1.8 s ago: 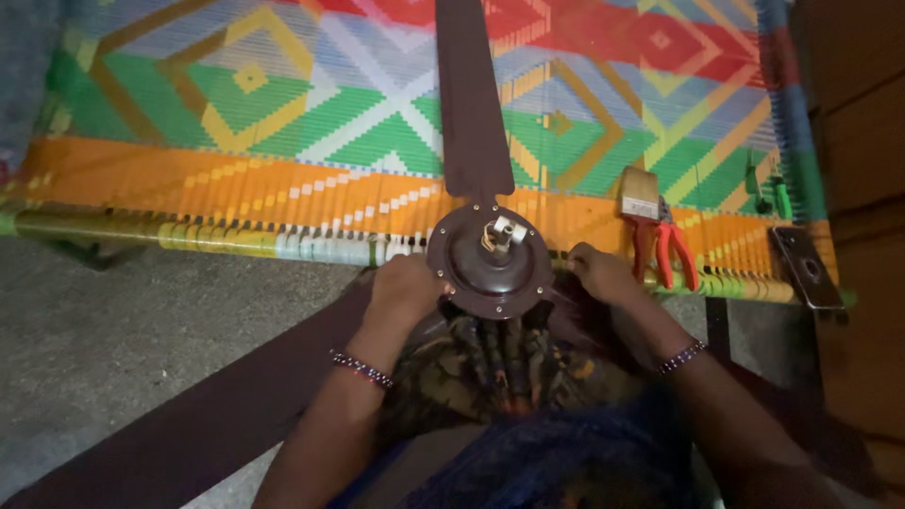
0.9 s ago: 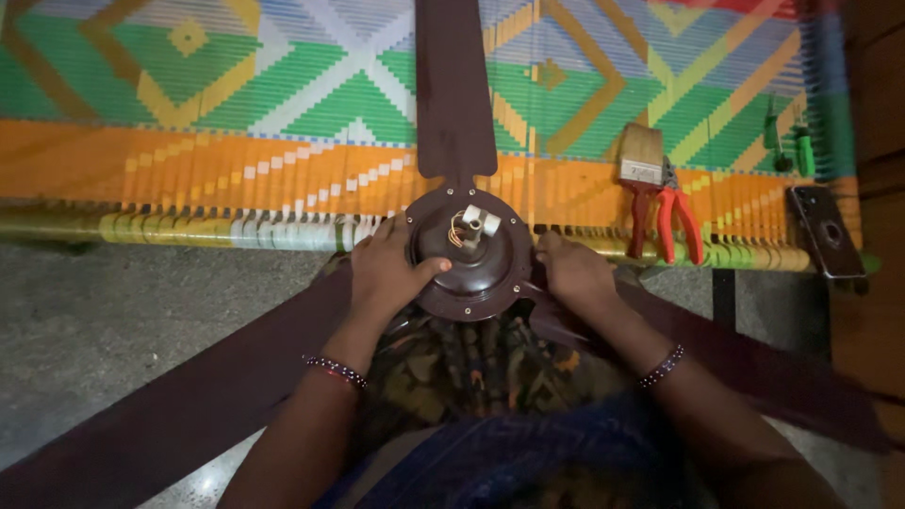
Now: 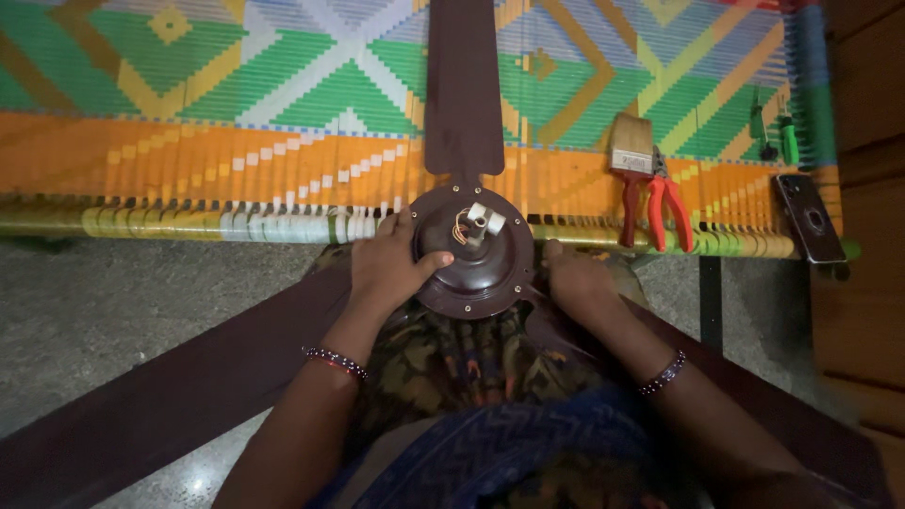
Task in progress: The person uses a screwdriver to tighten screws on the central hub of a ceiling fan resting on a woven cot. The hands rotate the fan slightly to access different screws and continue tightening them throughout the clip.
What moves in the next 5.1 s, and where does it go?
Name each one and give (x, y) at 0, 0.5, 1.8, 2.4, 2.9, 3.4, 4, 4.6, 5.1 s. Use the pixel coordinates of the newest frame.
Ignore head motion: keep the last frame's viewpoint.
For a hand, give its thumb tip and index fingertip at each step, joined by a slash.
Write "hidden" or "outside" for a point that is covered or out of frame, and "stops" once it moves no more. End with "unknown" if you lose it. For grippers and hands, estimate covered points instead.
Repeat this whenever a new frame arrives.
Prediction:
right hand: (551, 263)/(557, 258) (550, 256)/(556, 256) (530, 270)/(527, 265) (526, 277)/(529, 263) (516, 276)/(535, 264) (533, 275)/(526, 269) (526, 282)/(531, 262) (525, 278)/(532, 267) (524, 275)/(525, 263)

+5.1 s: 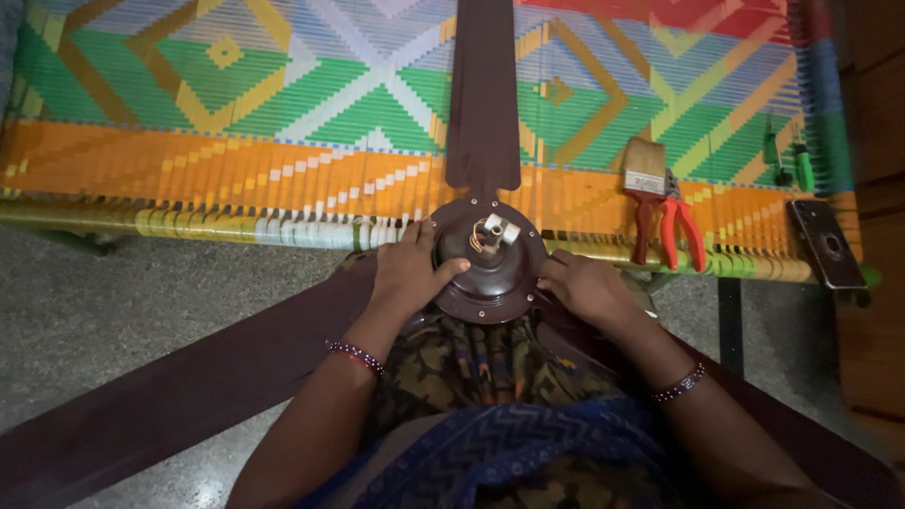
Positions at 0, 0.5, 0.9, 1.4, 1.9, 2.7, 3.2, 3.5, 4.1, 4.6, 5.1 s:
black-handled screwdriver: hidden hidden hidden (580, 260) (628, 253) (597, 260) (592, 264) (582, 268) (568, 270) stops
right hand: (541, 284)/(543, 272) (546, 281)/(539, 274) (549, 282)/(539, 269) (571, 264)/(573, 232) (618, 257)/(626, 231) (608, 254)/(625, 239) (589, 258)/(607, 240) (573, 276)/(595, 234) (562, 269)/(580, 232) (559, 281)/(555, 247) (550, 273)/(577, 232)

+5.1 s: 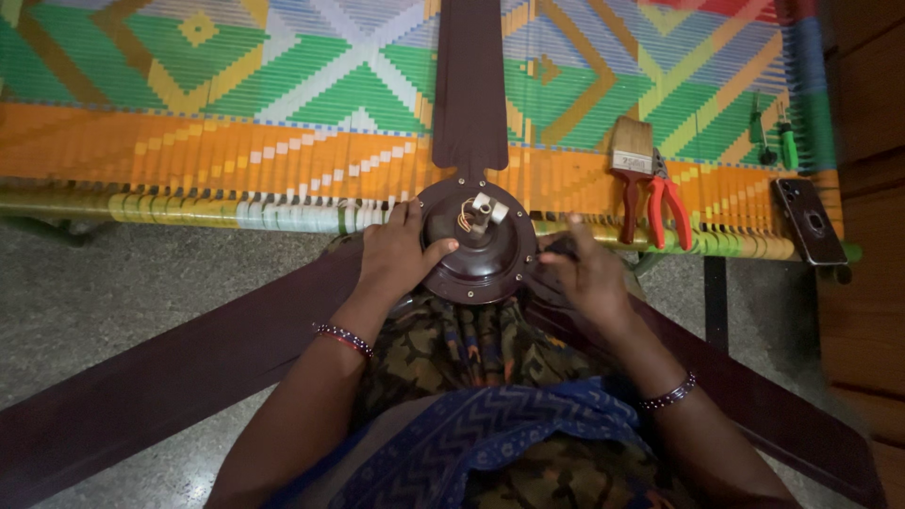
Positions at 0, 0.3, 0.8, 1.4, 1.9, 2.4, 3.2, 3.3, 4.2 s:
black-handled screwdriver: (556, 247) (558, 247) (578, 233) (577, 232) (575, 232) (574, 232) (567, 239) stops
right hand: (542, 252)/(570, 209) (548, 250)/(565, 217) (589, 229)/(613, 185) (588, 228)/(610, 188) (585, 232)/(607, 190) (592, 228)/(603, 190) (582, 237)/(587, 203) (582, 239)/(589, 201) (579, 245)/(590, 206)

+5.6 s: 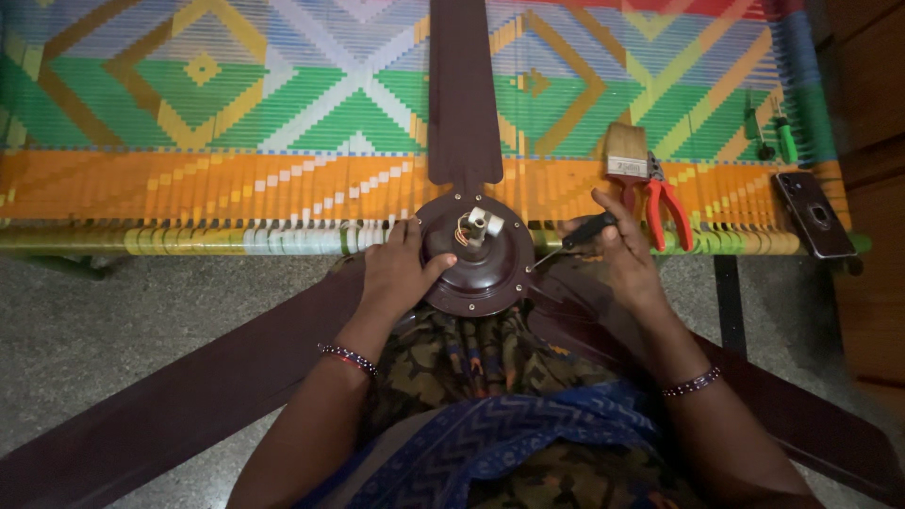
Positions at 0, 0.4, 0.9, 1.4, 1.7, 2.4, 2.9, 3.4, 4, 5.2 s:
black-handled screwdriver: (574, 239) (574, 243) (571, 247) (570, 246) (566, 249) (563, 253) (556, 258) (566, 256) (561, 260) (551, 267)
left hand: (455, 257)/(410, 217) (454, 256)/(409, 218) (454, 257)/(410, 218) (454, 257)/(409, 219) (454, 257)/(408, 217) (453, 259)/(409, 219) (544, 263)/(530, 219) (576, 268)/(558, 247) (564, 260)/(565, 249) (555, 246)/(563, 239)
right hand: (608, 228)/(598, 195) (588, 234)/(594, 207) (581, 234)/(589, 210) (575, 236)/(582, 206) (574, 251)/(577, 216) (548, 257)/(575, 223) (556, 260)/(552, 228) (562, 262)/(566, 222) (568, 251)/(559, 239) (559, 260)/(557, 214)

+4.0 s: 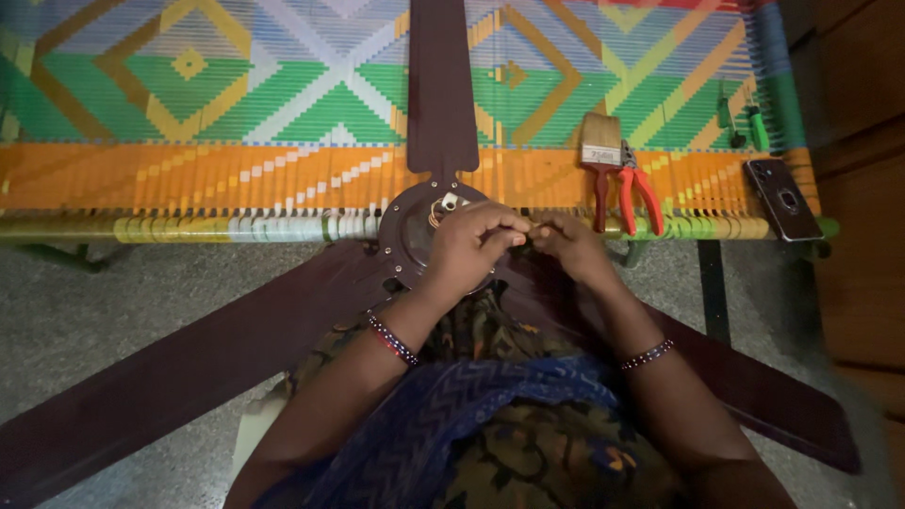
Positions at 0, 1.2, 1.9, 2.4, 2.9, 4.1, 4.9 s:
black-handled screwdriver: (526, 239) (512, 243) (523, 236) (535, 214) (528, 210) (515, 214) (526, 211)
left hand: (521, 235)/(522, 224) (513, 221)/(519, 214) (357, 201)/(358, 192) (386, 236)/(376, 211) (403, 267)/(385, 225) (404, 272)/(380, 209) (407, 270)/(382, 213)
right hand: (537, 233)/(530, 222) (522, 237)/(520, 194) (535, 238)/(534, 208) (560, 203)/(553, 177) (559, 187)/(528, 197) (531, 194)/(523, 197) (535, 214)/(522, 187)

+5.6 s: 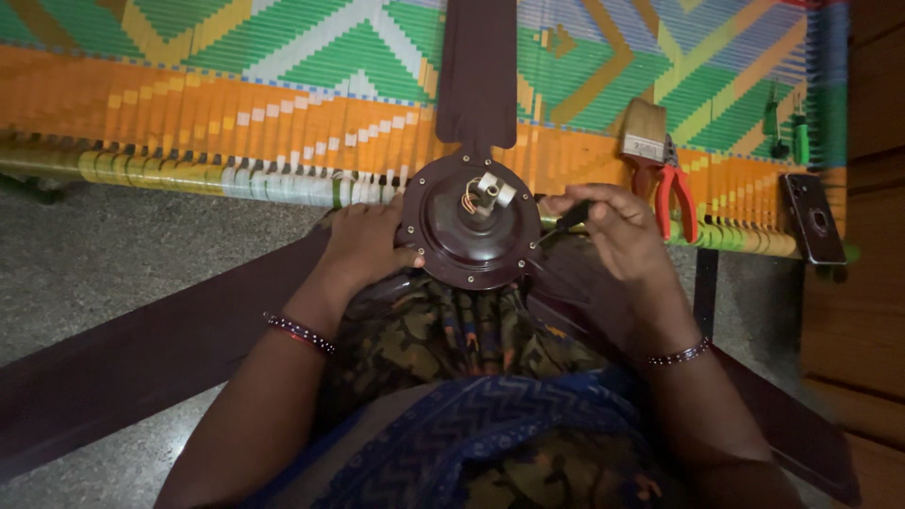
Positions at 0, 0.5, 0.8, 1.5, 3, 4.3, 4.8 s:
right hand: (596, 208)/(572, 191) (593, 208)/(566, 192) (576, 199)/(562, 206) (603, 209)/(571, 186) (582, 204)/(578, 202) (612, 188)/(595, 196) (598, 196)/(595, 194)

